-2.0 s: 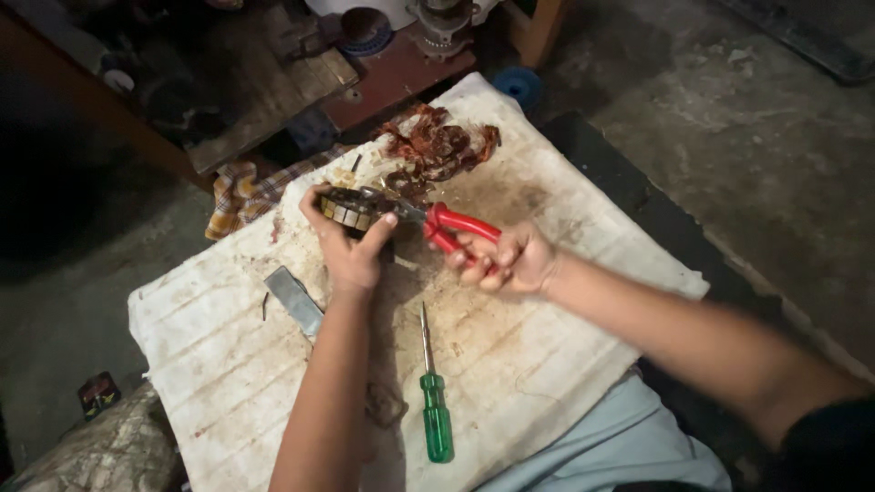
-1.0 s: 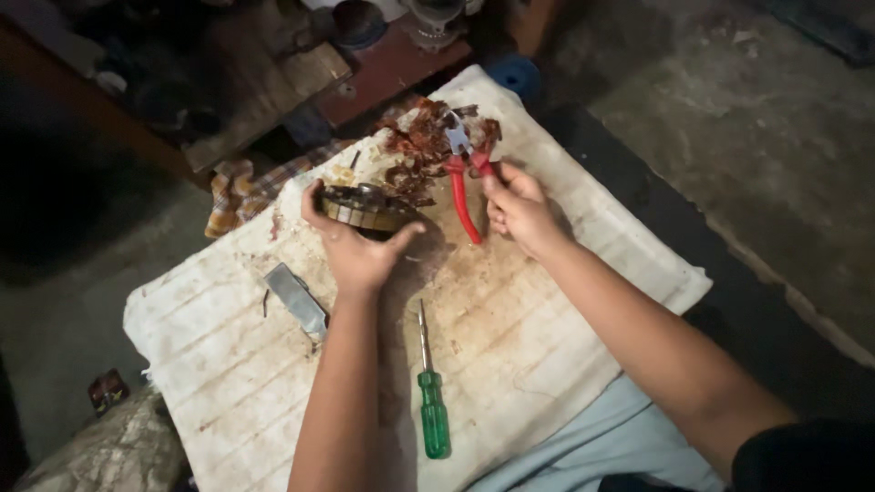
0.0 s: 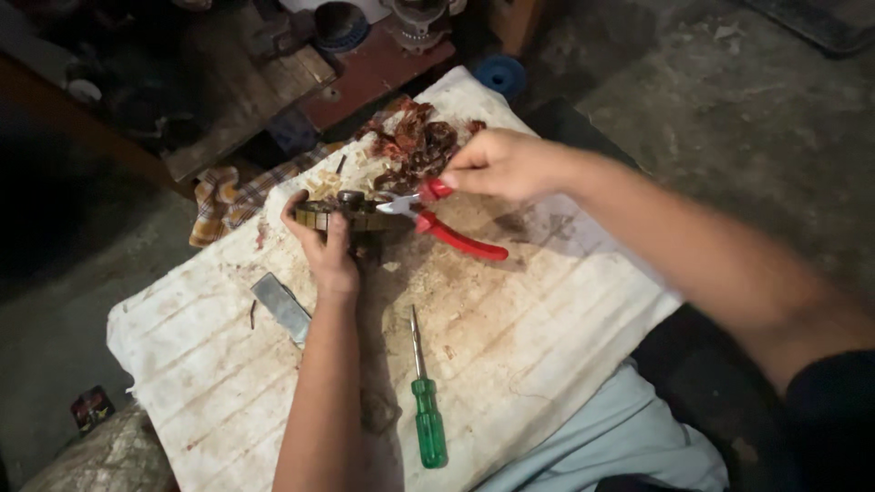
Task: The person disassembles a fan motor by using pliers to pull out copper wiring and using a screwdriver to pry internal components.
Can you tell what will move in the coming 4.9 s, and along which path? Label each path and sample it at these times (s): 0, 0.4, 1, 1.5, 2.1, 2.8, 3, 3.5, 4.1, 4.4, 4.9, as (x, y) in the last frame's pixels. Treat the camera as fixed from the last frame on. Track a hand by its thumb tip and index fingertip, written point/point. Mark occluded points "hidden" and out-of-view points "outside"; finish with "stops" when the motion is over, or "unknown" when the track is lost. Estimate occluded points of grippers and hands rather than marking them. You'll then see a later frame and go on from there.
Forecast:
red-handled pliers: (435, 212) (428, 196) (419, 196) (429, 210) (417, 202) (421, 221) (412, 207) (417, 214) (410, 179) (459, 168) (465, 185)
left hand: (339, 214)/(303, 191) (346, 219)/(304, 197) (355, 219)/(308, 196) (375, 222)/(311, 191) (358, 215)/(307, 199) (365, 213)/(303, 193) (362, 214)/(303, 196) (365, 214)/(307, 194) (369, 213)/(310, 189) (404, 232)/(293, 194) (390, 218)/(296, 197)
right hand: (453, 182)/(449, 188) (420, 159)/(451, 165) (409, 161)/(442, 152) (420, 177)/(428, 178) (399, 184)/(407, 184) (422, 211)/(423, 215) (406, 177)/(407, 184) (476, 243)/(432, 176) (499, 237)/(388, 206) (481, 211)/(442, 173) (476, 175)/(460, 178)

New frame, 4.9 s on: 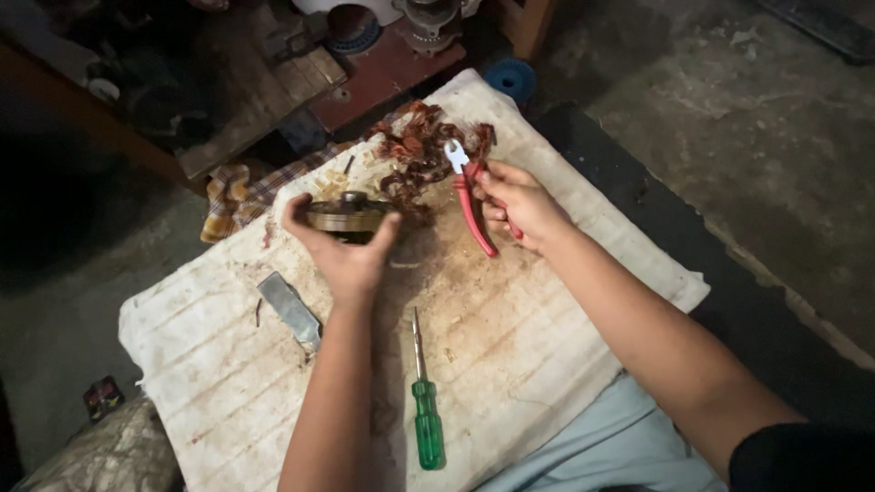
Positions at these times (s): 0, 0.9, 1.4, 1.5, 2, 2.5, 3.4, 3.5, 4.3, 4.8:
red-handled pliers: (470, 183) (440, 200) (431, 203) (429, 201) (427, 205) (433, 209) (436, 208) (435, 206) (423, 225) (423, 218)
left hand: (394, 216)/(300, 194) (343, 213)/(316, 191) stops
right hand: (481, 174)/(465, 176) (435, 181)/(429, 191) (416, 181)/(442, 181) (412, 183)/(439, 183) (410, 181)/(437, 180) (425, 183)/(428, 194) (427, 180)/(431, 193) (422, 180)/(425, 192) (417, 192)/(431, 200) (415, 189)/(407, 187)

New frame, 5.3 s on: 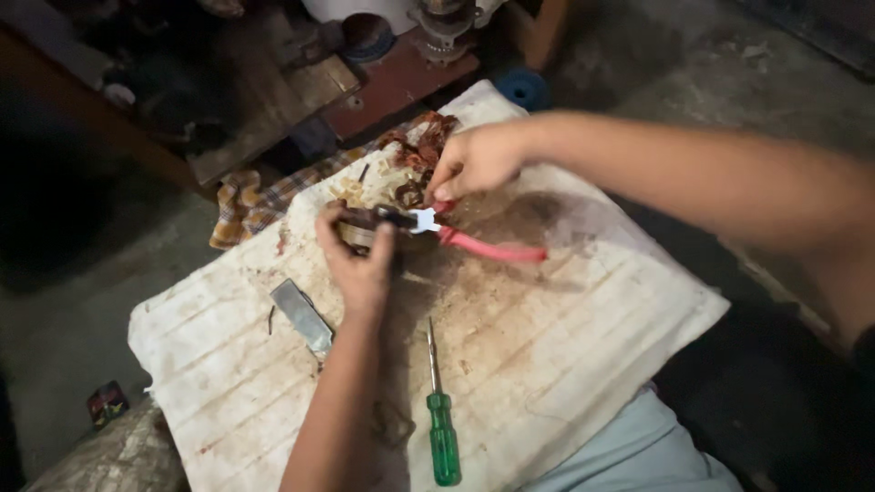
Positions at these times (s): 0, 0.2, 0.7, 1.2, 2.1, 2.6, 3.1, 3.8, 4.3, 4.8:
red-handled pliers: (450, 225) (443, 225) (452, 248) (463, 254) (471, 256) (474, 255) (464, 257) (462, 238) stops
left hand: (387, 225)/(342, 207) (380, 216)/(335, 204) (391, 222)/(347, 207) (400, 230)/(353, 208) (407, 236)/(340, 198) (410, 234)/(346, 199) (404, 235)/(336, 203) (404, 236)/(331, 200) (398, 228)/(334, 198) (399, 230)/(335, 201)
right hand: (441, 191)/(431, 196) (445, 205)/(438, 208) (456, 234)/(441, 220) (479, 253)/(465, 206) (510, 261)/(499, 235) (510, 264)/(498, 236) (506, 260)/(493, 236) (508, 204)/(490, 189) (487, 307)/(497, 199) (510, 270)/(470, 198)

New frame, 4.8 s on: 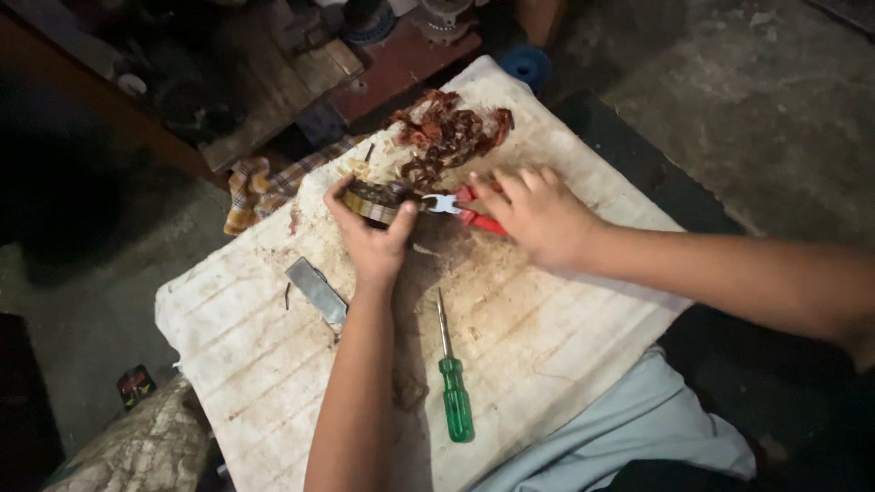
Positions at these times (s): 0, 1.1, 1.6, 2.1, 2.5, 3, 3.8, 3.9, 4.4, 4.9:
red-handled pliers: (468, 208) (467, 218) (483, 223) (469, 219) (470, 232) (484, 216) (474, 188) (491, 174) (476, 221) (470, 216)
left hand: (411, 202)/(350, 176) (378, 191)/(348, 165) (408, 206)/(354, 170) (415, 208)/(355, 171) stops
right hand: (516, 239)/(478, 169) (529, 242)/(444, 230) (535, 257)/(496, 244) (526, 241)/(525, 242) (523, 264)/(507, 247) (557, 253)/(472, 208) (517, 228)/(453, 186) (523, 230)/(461, 178) (530, 255)/(510, 246) (513, 245)/(500, 232)

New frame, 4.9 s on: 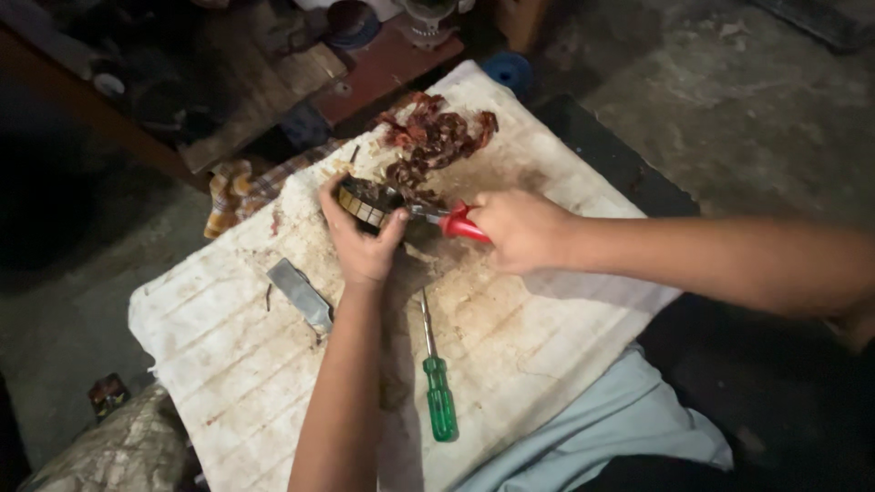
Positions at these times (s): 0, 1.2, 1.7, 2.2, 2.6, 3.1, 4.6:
red-handled pliers: (455, 221) (480, 182) (480, 179) (472, 188) (465, 200) (444, 195) (443, 178)
left hand: (404, 211)/(342, 174) (389, 207)/(343, 171) (375, 198)/(337, 168) (388, 200)/(337, 167) (383, 199)/(340, 169) (354, 189)/(330, 175) (366, 193)/(330, 173)
right hand: (497, 249)/(485, 237) (536, 194)/(461, 171) (548, 195)/(465, 185) (516, 237)/(476, 197) (508, 232)/(468, 192) (497, 214)/(488, 199) (482, 195)/(475, 164)

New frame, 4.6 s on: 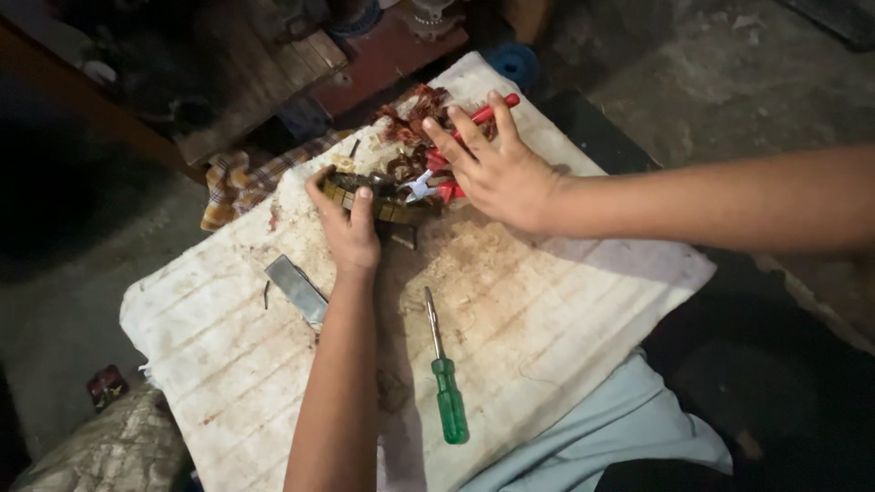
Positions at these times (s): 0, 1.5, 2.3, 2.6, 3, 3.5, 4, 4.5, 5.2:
red-handled pliers: (444, 175) (421, 239) (465, 213) (472, 219) (462, 223) (467, 208) (468, 198) (472, 206) (475, 217)
left hand: (364, 190)/(328, 169) (311, 193)/(339, 175) (397, 214)/(322, 167) (422, 223)/(334, 170) (439, 236)/(342, 173) (441, 228)/(344, 174) stops
right hand: (484, 193)/(477, 161) (477, 259)/(463, 245) (509, 222)/(456, 224) (519, 248)/(460, 244) (503, 261)/(489, 236) (514, 259)/(481, 230) (504, 218)/(486, 179) (521, 222)/(499, 196) (526, 242)/(489, 242)

